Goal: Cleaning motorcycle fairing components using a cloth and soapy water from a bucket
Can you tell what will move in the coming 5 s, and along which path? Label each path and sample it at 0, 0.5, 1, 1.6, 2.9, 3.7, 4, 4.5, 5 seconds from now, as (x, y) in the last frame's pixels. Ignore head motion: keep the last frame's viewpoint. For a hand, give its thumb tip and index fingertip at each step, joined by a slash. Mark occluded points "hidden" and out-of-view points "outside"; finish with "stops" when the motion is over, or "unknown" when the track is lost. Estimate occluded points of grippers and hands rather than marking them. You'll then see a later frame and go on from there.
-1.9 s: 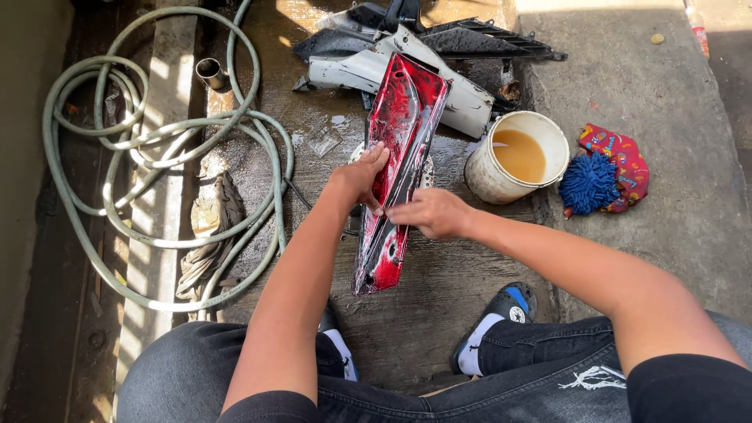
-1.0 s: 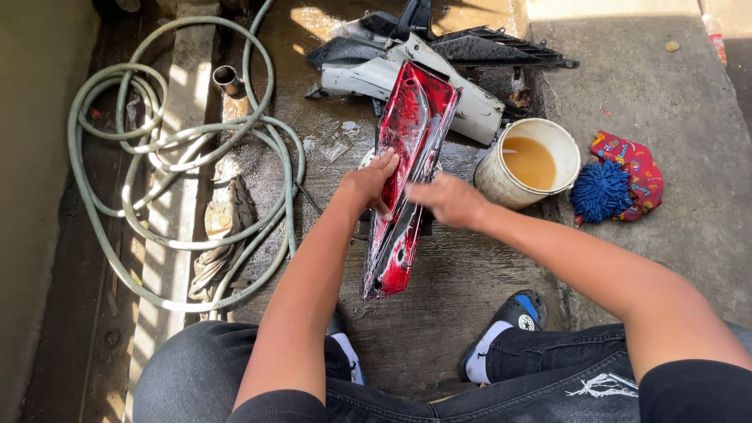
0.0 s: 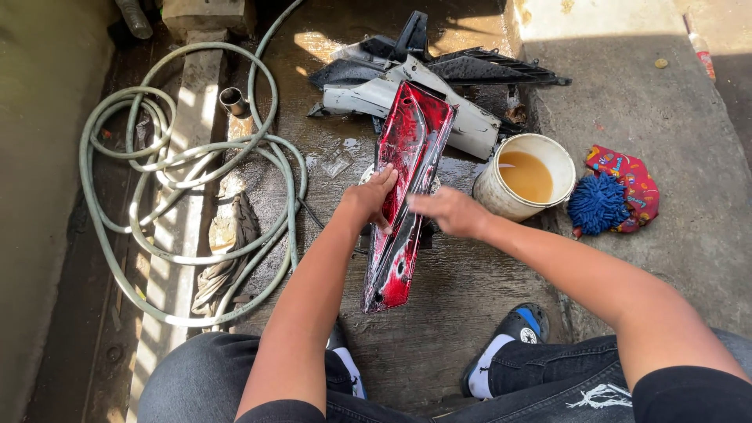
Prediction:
thin dark red stick tool: hidden hidden hidden hidden (406, 151) (410, 150) (410, 149) (412, 167) hidden
right hand: (435, 205)/(410, 203) (438, 201)/(411, 200) (425, 212)/(404, 211) (431, 185)/(409, 183) (528, 169)/(530, 173) (411, 200)/(400, 193) (415, 246)/(396, 229) (424, 161)/(409, 153) (434, 190)/(414, 178)

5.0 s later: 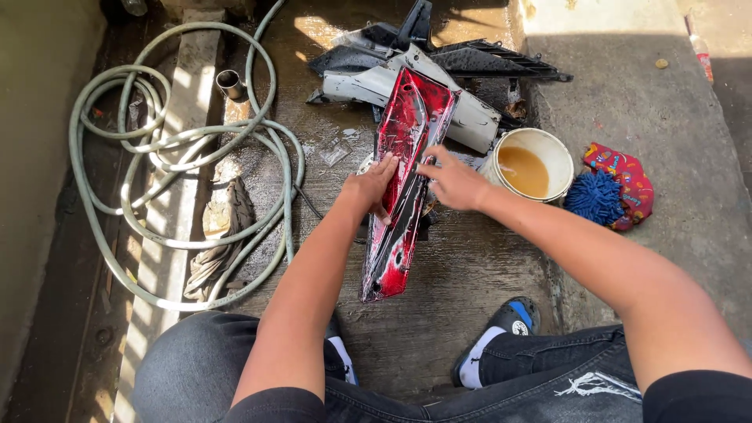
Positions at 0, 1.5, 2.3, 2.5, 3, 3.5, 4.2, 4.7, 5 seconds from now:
right hand: (434, 180)/(414, 168) (429, 208)/(404, 199) (431, 204)/(403, 201) (433, 198)/(406, 194) (424, 204)/(400, 199) (418, 223)/(397, 218) (402, 264)/(377, 262) (430, 209)/(405, 204) (434, 200)/(407, 197)

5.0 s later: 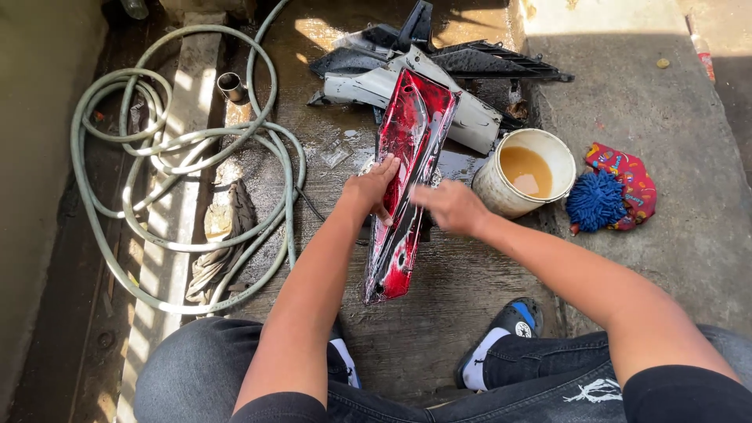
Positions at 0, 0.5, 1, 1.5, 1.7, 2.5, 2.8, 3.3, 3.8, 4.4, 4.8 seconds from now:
red and black fairing panel: (409, 182) (406, 181) (407, 182) (407, 179) (407, 180) (407, 178) (404, 178) (414, 148) (417, 152) (418, 140) (418, 141)
thin dark red stick tool: hidden hidden hidden hidden hidden (427, 184) (426, 183) (436, 155) hidden hidden hidden
left hand: (391, 228)/(397, 161) (389, 226)/(395, 159) (388, 227)/(394, 160) (389, 225)/(394, 159) (388, 225)/(394, 158) (396, 217)/(374, 177) (393, 230)/(382, 185) (401, 206)/(404, 162) (389, 228)/(402, 168) stops
right hand: (434, 200)/(407, 198) (445, 192)/(424, 175) (445, 198)/(407, 186) (437, 191)/(404, 179) (430, 211)/(395, 207) (423, 194)/(419, 165) (420, 191)/(422, 161) (430, 165)/(432, 137) (440, 177)/(419, 161) (428, 215)/(403, 207) (426, 232)/(399, 225)

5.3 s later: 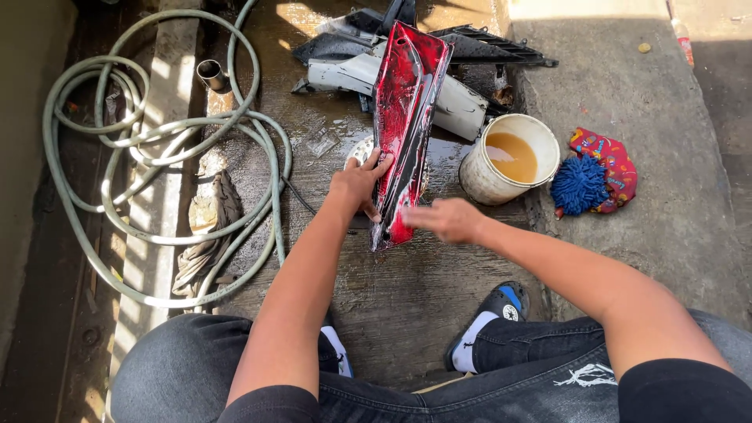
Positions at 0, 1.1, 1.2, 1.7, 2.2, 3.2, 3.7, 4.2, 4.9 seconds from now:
right hand: (437, 218)/(402, 218) (418, 233)/(385, 231) (418, 233)/(386, 231) (426, 224)/(395, 224) (446, 206)/(408, 207) (448, 205)/(413, 205) (418, 208)/(391, 203) (418, 212)/(390, 209) (418, 193)/(391, 187)

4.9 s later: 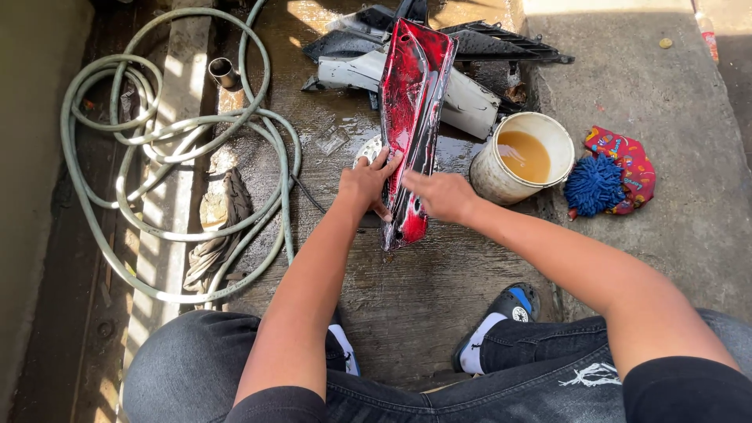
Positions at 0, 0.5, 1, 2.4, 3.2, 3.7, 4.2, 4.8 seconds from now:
right hand: (426, 194)/(399, 187) (425, 202)/(396, 201) (421, 217)/(395, 218) (416, 245)/(392, 251) (418, 240)/(393, 247) (432, 211)/(403, 213) (444, 218)/(414, 219) (449, 216)/(415, 214)

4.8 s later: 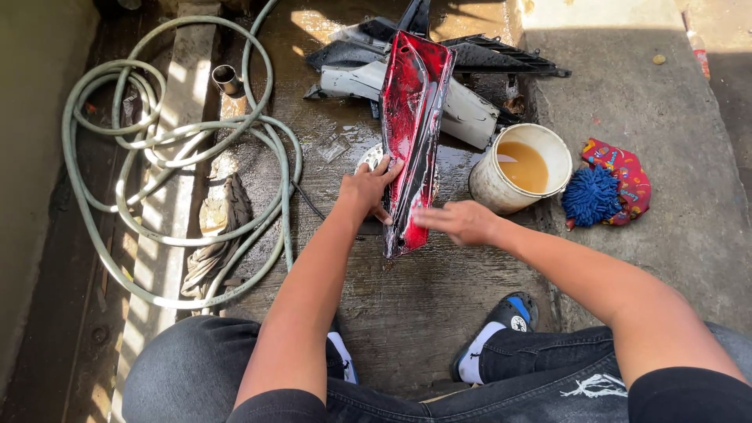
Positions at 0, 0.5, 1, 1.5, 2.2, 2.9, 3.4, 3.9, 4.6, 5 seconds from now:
right hand: (449, 224)/(415, 221) (452, 234)/(415, 231) (453, 231)/(413, 236) (445, 218)/(404, 218) (456, 223)/(419, 223) (442, 236)/(400, 242) (443, 228)/(407, 229) (450, 234)/(408, 242) (442, 223)/(404, 222) (448, 211)/(409, 204)

